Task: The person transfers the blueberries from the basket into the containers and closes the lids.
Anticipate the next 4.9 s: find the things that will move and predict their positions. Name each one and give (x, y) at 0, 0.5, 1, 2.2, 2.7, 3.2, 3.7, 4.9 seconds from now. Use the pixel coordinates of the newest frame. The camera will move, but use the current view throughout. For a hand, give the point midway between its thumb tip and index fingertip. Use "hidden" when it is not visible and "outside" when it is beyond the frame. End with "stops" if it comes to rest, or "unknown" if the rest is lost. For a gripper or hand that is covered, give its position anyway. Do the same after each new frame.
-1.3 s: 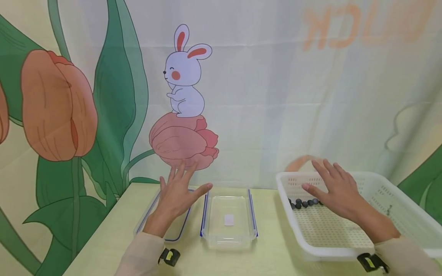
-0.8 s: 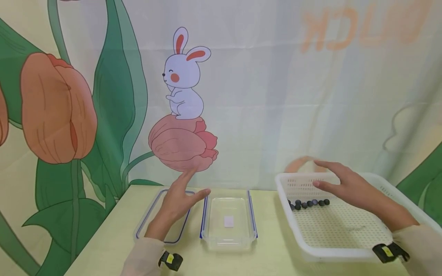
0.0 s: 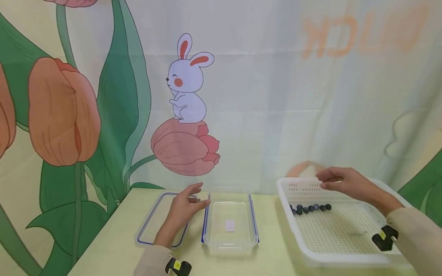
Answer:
dark blueberry: (328, 207) (328, 207) (328, 207) (329, 202) (325, 186) (311, 177) (292, 177) (242, 216)
left hand: (207, 188) (210, 191) (211, 196) stops
right hand: (311, 177) (316, 184) (320, 192) (320, 197) (316, 182) (306, 174) (288, 174) (241, 210)

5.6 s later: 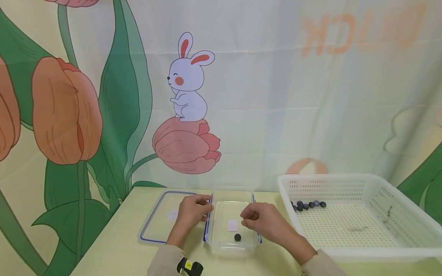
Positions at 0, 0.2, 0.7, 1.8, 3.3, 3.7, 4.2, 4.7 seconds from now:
dark blueberry: (323, 204) (323, 204) (323, 204) (323, 204) (324, 208) (325, 211) (322, 202) (314, 185)
right hand: (240, 214) (243, 210) (261, 185) (301, 175) (317, 202) (318, 203) (313, 196) (306, 180)

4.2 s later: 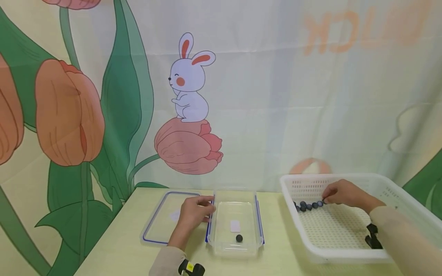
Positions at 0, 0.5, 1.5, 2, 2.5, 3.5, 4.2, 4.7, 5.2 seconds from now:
dark blueberry: (325, 201) (316, 184) (278, 177) (262, 191) (248, 204) (232, 230) (225, 237) stops
right hand: (316, 195) (308, 179) (276, 175) (261, 187) (248, 199) (232, 222) (232, 223) (238, 209) (261, 185)

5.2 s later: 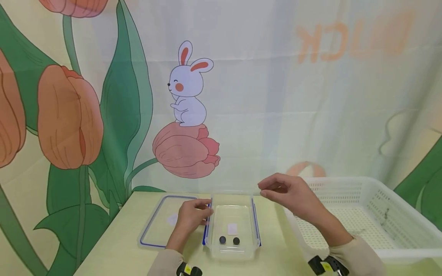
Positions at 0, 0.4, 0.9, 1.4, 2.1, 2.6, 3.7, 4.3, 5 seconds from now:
pale blue blueberry: (315, 205) (315, 205) (315, 205) (315, 205) (315, 205) (315, 205) (314, 197) (303, 174) (287, 178)
right hand: (258, 186) (275, 176) (286, 174) (296, 179) (303, 189) (306, 197) (307, 192) (297, 172) (284, 177)

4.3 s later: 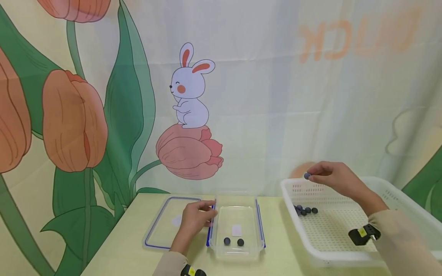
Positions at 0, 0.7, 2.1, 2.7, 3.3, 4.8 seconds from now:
pale blue blueberry: (307, 176) (290, 180) (242, 228) (236, 243) (225, 252) (225, 252)
right hand: (301, 173) (287, 178) (241, 222) (235, 235) (237, 225) (292, 173)

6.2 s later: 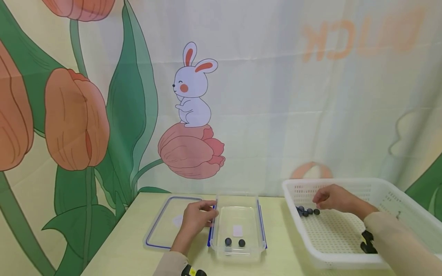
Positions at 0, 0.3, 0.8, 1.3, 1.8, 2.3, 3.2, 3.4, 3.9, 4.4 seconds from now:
dark blueberry: (316, 212) (316, 212) (318, 214) (313, 201) (306, 185) (293, 178) (258, 205) (252, 209) (243, 228) (240, 240)
right hand: (308, 200) (309, 203) (310, 207) (304, 196) (298, 182) (287, 177) (257, 201) (251, 205) (241, 222) (238, 232)

